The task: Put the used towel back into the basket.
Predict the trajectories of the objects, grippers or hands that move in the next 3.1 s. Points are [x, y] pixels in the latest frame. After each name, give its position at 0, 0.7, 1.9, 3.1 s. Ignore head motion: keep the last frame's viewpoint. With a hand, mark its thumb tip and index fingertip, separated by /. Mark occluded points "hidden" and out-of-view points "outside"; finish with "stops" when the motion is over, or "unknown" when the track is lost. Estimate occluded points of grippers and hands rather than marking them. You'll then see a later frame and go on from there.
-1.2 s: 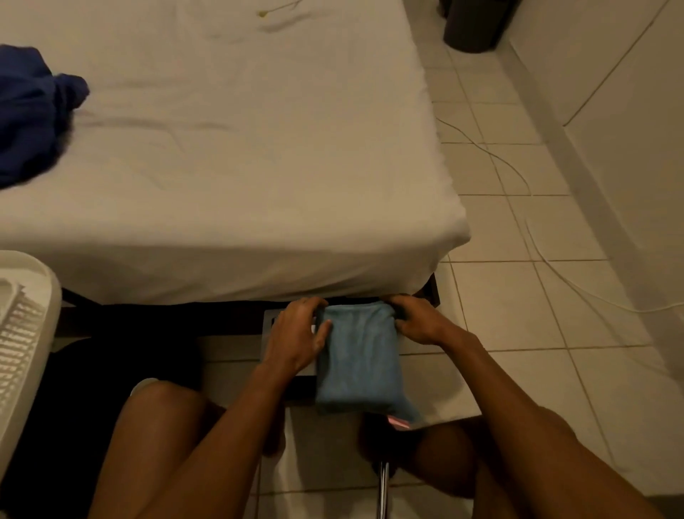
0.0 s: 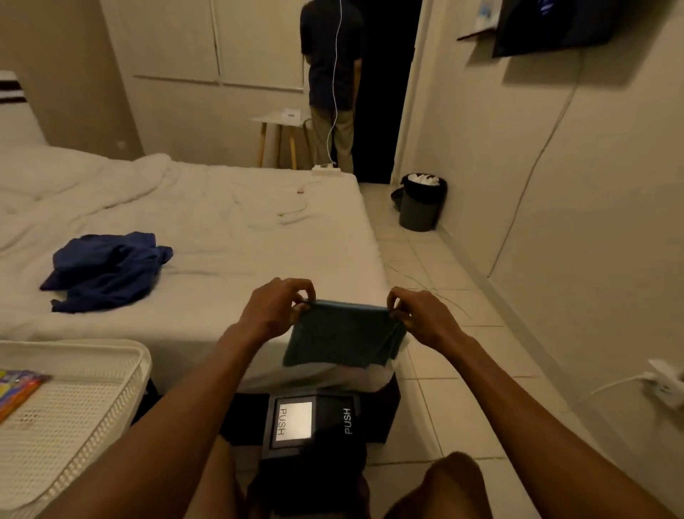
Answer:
folded teal towel: [344, 335] [320, 270] [139, 243] [29, 434]
left hand: [308, 305]/[314, 300] [266, 201]/[267, 197] [59, 199]/[49, 195] outside/[0, 371]
right hand: [392, 314]/[391, 309] [390, 232]/[387, 225] [194, 197]/[191, 192] [90, 375]/[93, 372]

